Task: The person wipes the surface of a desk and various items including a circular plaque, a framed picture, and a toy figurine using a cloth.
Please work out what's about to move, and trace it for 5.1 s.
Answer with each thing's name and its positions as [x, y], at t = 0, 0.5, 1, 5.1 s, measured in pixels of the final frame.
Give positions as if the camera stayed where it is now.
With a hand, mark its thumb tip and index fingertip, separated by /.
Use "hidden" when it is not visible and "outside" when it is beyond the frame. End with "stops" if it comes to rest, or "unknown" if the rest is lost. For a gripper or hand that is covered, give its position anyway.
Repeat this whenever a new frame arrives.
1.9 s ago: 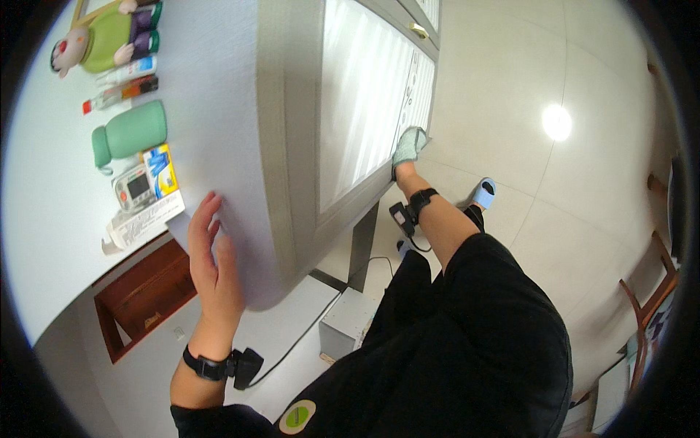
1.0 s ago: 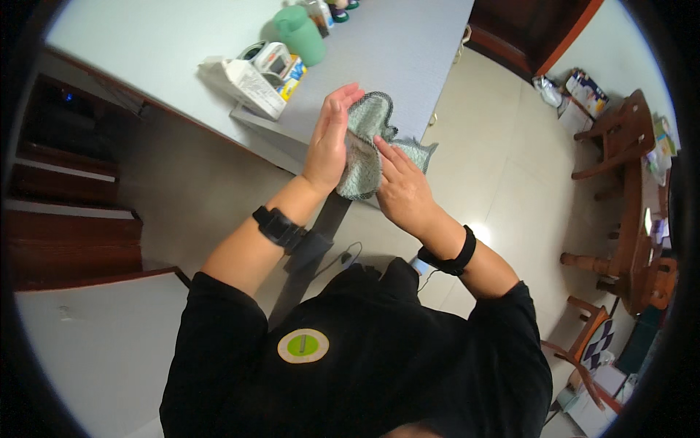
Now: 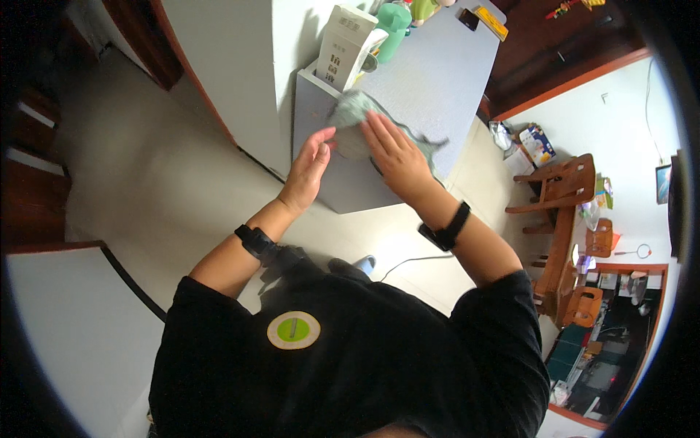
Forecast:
green cleaning cloth: [366, 126] [384, 130] [386, 142] [352, 196]
left hand: [323, 143]/[334, 130] [359, 152]/[361, 128] [372, 141]/[344, 126] [338, 187]/[340, 181]
right hand: [384, 157]/[368, 124] [382, 161]/[372, 125] [444, 145]/[441, 127] unknown

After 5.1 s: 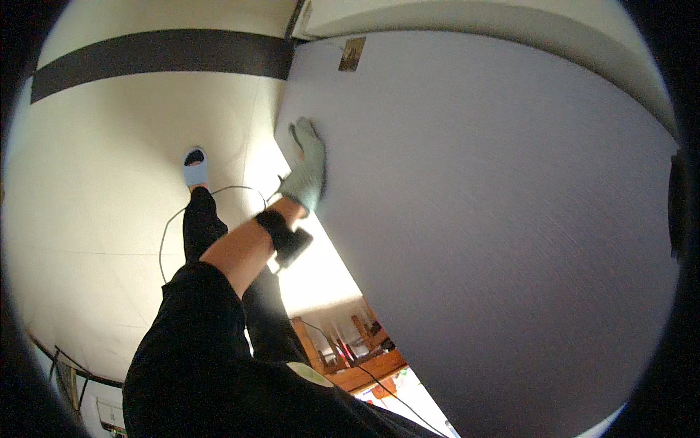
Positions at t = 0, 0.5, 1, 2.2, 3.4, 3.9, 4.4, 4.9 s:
green cleaning cloth: [306, 166] [567, 348] [485, 392] [616, 370] [508, 429] [576, 404] [533, 385] [615, 288]
left hand: [313, 135]/[322, 129] [531, 376]/[565, 331] [486, 406]/[500, 384] [642, 345]/[643, 315] [490, 425]/[526, 395] unknown

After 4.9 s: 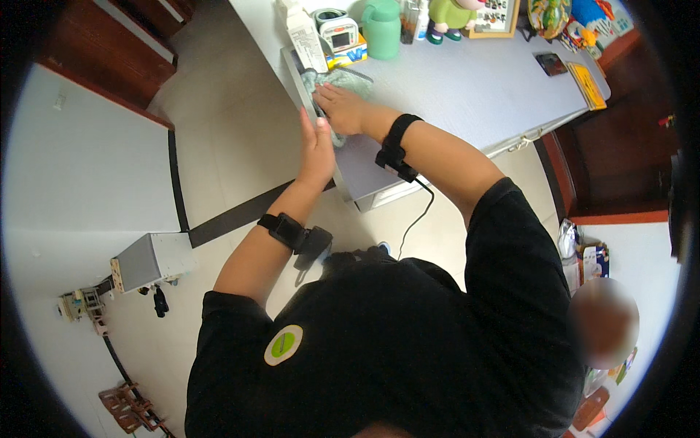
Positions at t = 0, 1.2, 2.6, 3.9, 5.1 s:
green cleaning cloth: [337, 96] [365, 147] [370, 120] [410, 156] [416, 160]
left hand: [324, 119]/[303, 106] [313, 114]/[287, 105] [310, 108]/[280, 98] [295, 106]/[267, 97] [300, 105]/[272, 95]
right hand: [325, 120]/[315, 96] [356, 172]/[359, 139] [356, 150]/[353, 117] [391, 154]/[418, 154] [410, 152]/[401, 149]

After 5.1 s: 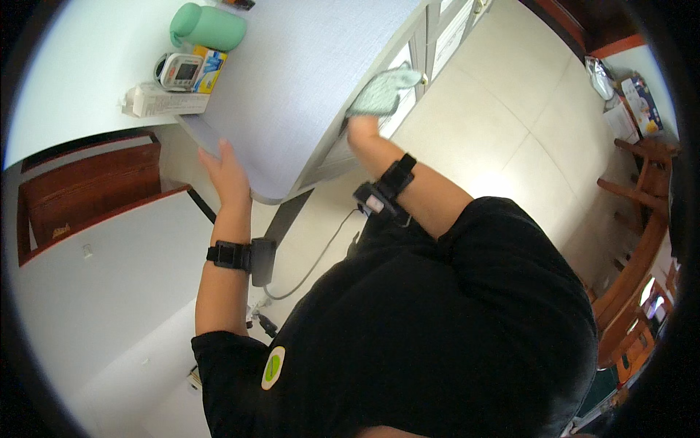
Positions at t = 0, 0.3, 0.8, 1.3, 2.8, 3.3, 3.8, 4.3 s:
green cleaning cloth: [383, 92] [326, 161] [413, 53] [374, 132] [298, 103] [302, 63] [353, 44] [398, 70]
left hand: [223, 139]/[205, 144] [222, 138]/[204, 144] [222, 136]/[203, 140] [221, 137]/[206, 138] [260, 249]/[273, 234] [257, 275]/[268, 260] [284, 311]/[292, 297] [270, 306]/[278, 292]
right hand: [368, 90]/[363, 90] [309, 172]/[313, 162] [400, 43]/[391, 41] [364, 123]/[358, 127] [313, 116]/[293, 97] [303, 62]/[278, 41] [379, 76]/[354, 67] [393, 88]/[394, 78]

